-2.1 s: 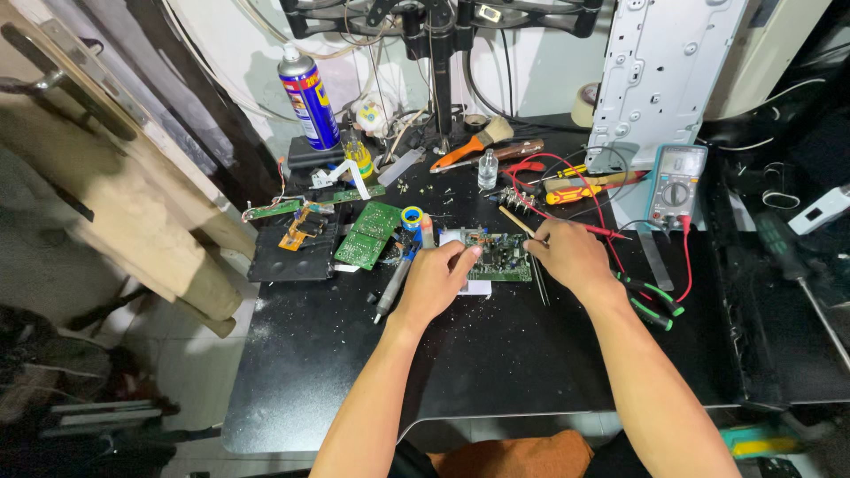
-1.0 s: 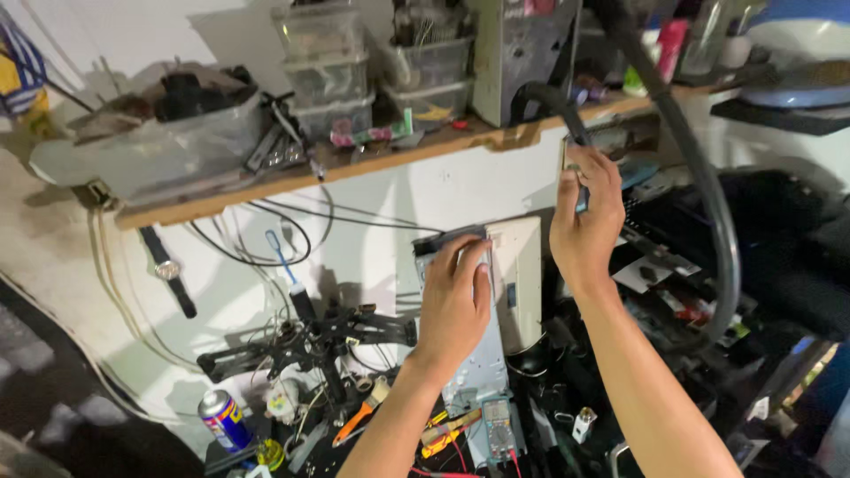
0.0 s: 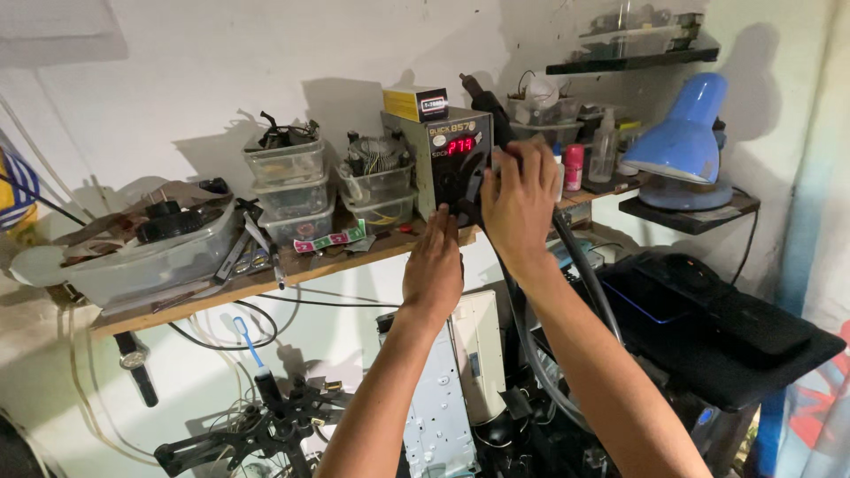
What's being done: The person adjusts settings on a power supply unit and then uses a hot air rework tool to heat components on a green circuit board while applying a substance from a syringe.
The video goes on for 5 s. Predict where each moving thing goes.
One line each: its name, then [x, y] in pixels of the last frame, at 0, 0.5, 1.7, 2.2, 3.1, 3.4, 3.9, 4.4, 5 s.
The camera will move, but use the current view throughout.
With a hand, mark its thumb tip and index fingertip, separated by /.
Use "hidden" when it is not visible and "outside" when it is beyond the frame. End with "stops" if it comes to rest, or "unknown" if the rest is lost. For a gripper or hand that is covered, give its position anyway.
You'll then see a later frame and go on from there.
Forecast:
black hot air wand with hose: [498, 126] [500, 128] [363, 171] [368, 175] [371, 189] [363, 201] [362, 207] [363, 209] [361, 214]
left hand: [447, 252]/[448, 215] [448, 256]/[449, 222] [377, 217]/[380, 203] [382, 235]/[387, 214] [386, 246]/[388, 226] [380, 260]/[381, 240] [379, 264]/[380, 242] [379, 267]/[380, 243] [378, 270]/[382, 252]
right hand: [490, 175]/[501, 156] [505, 165]/[511, 138] [452, 189]/[457, 183] [484, 181]/[488, 175] [478, 188]/[487, 181] [454, 196]/[463, 188] [453, 185]/[458, 183] [453, 187]/[458, 184] [446, 192]/[459, 180]

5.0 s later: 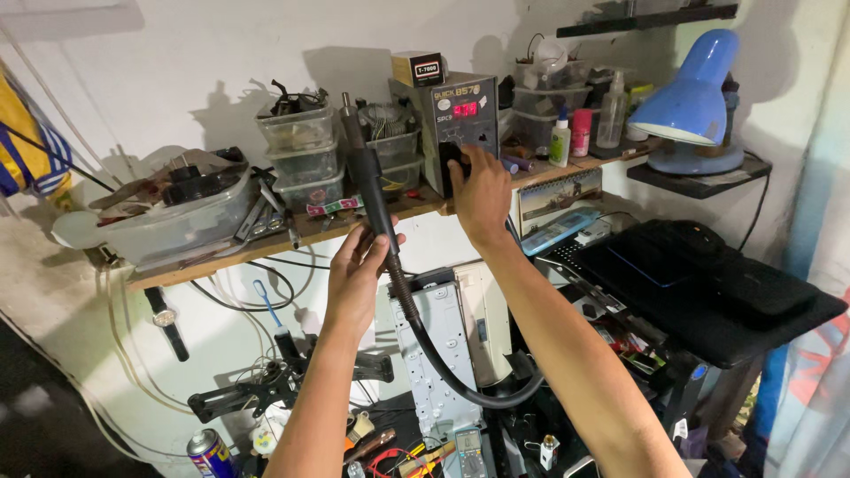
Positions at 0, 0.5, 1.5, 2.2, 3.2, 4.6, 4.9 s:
black hot air wand with hose: [369, 183] [370, 189] [380, 188] [380, 188] [337, 321] [398, 448] [403, 468]
left hand: [384, 236]/[389, 219] [385, 243]/[388, 224] [393, 241]/[394, 220] [393, 241]/[396, 222] [372, 352]/[364, 326] outside outside
right hand: [453, 161]/[465, 150] [461, 153]/[471, 151] [489, 143]/[489, 145] [487, 146]/[489, 146] [392, 346]/[398, 341] [447, 446]/[431, 435] [448, 463]/[443, 444]

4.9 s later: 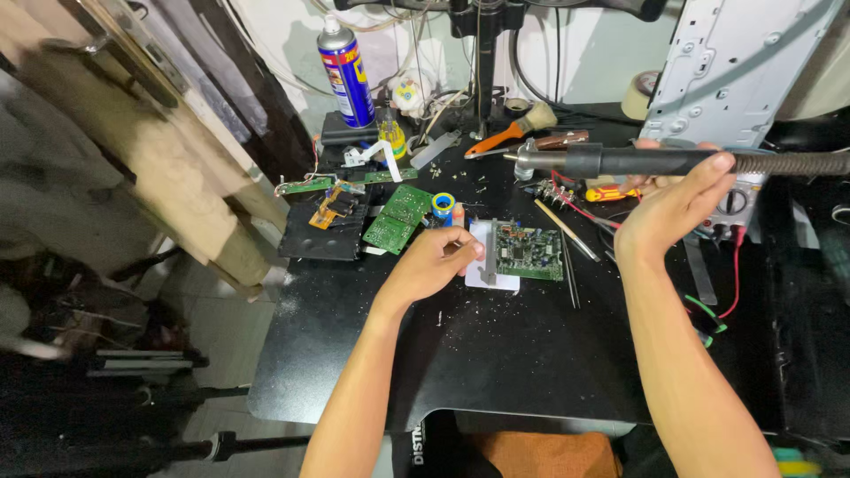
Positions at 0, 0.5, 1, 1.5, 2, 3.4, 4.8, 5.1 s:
black hot air wand with hose: [624, 161] [618, 171] [627, 170] [653, 193] [654, 182] [636, 161] [590, 166] [589, 173]
metal tweezers: [570, 272] [570, 272] [570, 272] [570, 272] [566, 251] [520, 241] [470, 211] [470, 210]
left hand: [480, 250]/[476, 261] [443, 225]/[442, 234] [452, 233]/[446, 236] [454, 234]/[447, 235] [604, 303]/[587, 286] [513, 267]/[509, 259] [461, 218]/[464, 207] [458, 216]/[458, 203]
right hand: [728, 167]/[707, 151] [715, 173]/[692, 149] [664, 165]/[679, 155] [766, 150]/[742, 143] [739, 147]/[726, 145] [670, 147]/[714, 117] [584, 160]/[667, 130] [587, 161]/[670, 132]

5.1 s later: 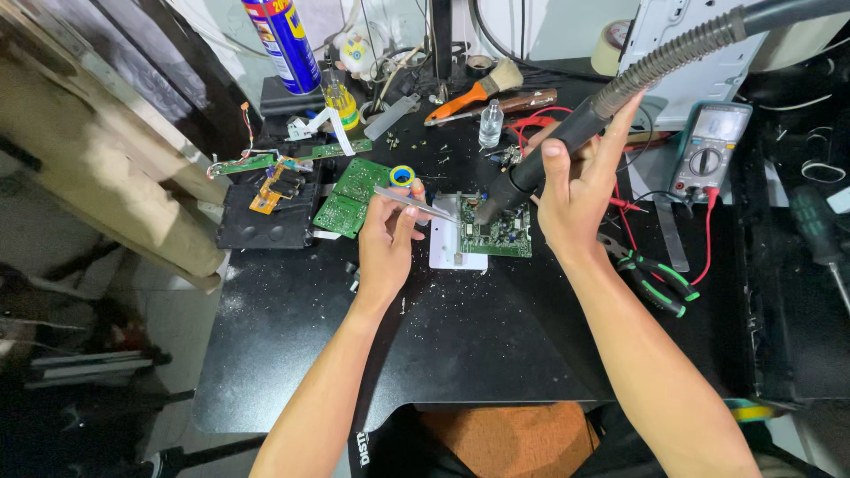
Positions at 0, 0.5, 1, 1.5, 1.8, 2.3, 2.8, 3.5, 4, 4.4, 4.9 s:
black hot air wand with hose: [551, 150] [546, 152] [538, 155] [538, 154] [532, 160] [543, 154] stops
right hand: [548, 137]/[639, 98] [537, 143]/[622, 101] [533, 146]/[616, 102] [534, 145]/[618, 102] [528, 149]/[609, 99] [539, 144]/[622, 101] stops

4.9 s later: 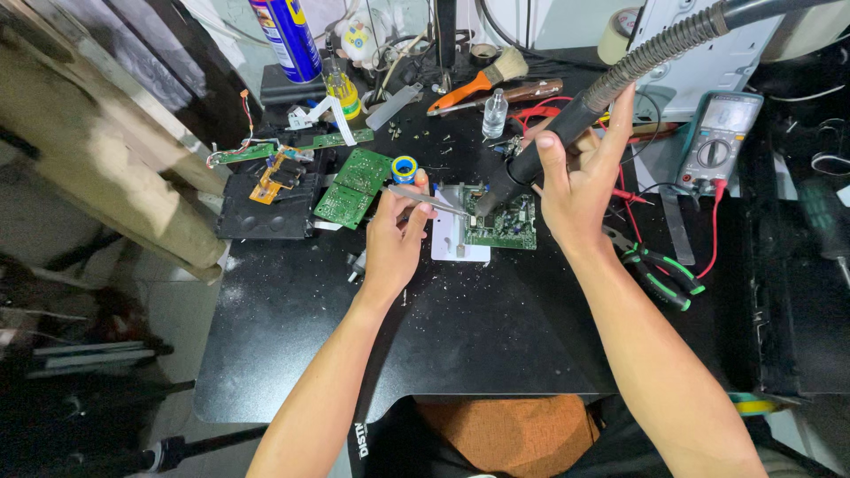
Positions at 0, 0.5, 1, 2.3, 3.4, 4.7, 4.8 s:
black hot air wand with hose: [549, 145] [552, 142] [564, 137] outside outside outside outside
metal tweezers: [428, 199] [425, 199] [416, 205] [450, 257] stops
left hand: [425, 205]/[421, 192] [425, 205]/[418, 194] [414, 204]/[408, 186] [634, 274]/[641, 267] outside outside outside
right hand: [542, 132]/[628, 86] [549, 131]/[635, 89] [578, 122]/[664, 88] outside outside outside outside

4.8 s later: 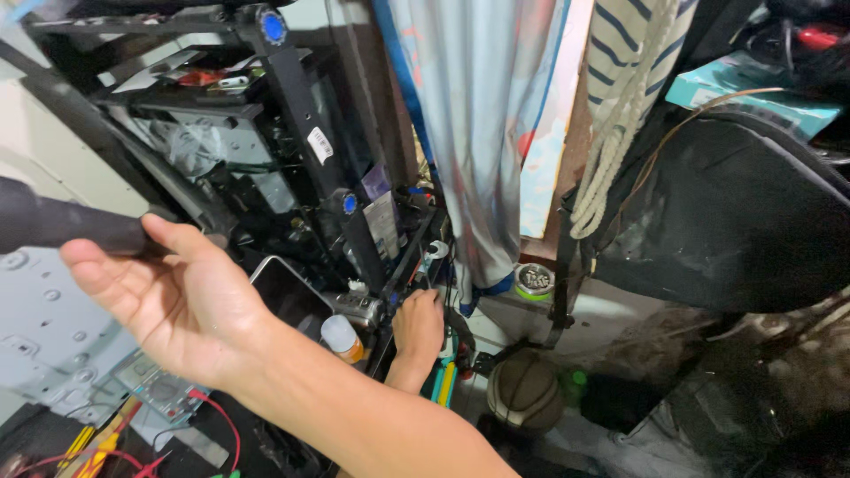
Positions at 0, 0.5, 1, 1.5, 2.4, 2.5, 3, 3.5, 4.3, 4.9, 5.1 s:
black hot air wand with hose: [60, 226] outside outside outside outside outside outside outside outside outside outside
thin green-handled metal tool: hidden [358, 353] outside outside outside outside outside outside outside outside outside
left hand: [438, 299]/[435, 294] [325, 419]/[325, 388] outside outside outside outside outside outside outside outside outside
right hand: [218, 193]/[168, 206] [94, 253]/[29, 278] outside outside [43, 448]/[44, 425] [37, 446]/[41, 420] [71, 432]/[73, 404] [78, 432]/[77, 411] [28, 469]/[47, 448] outside outside

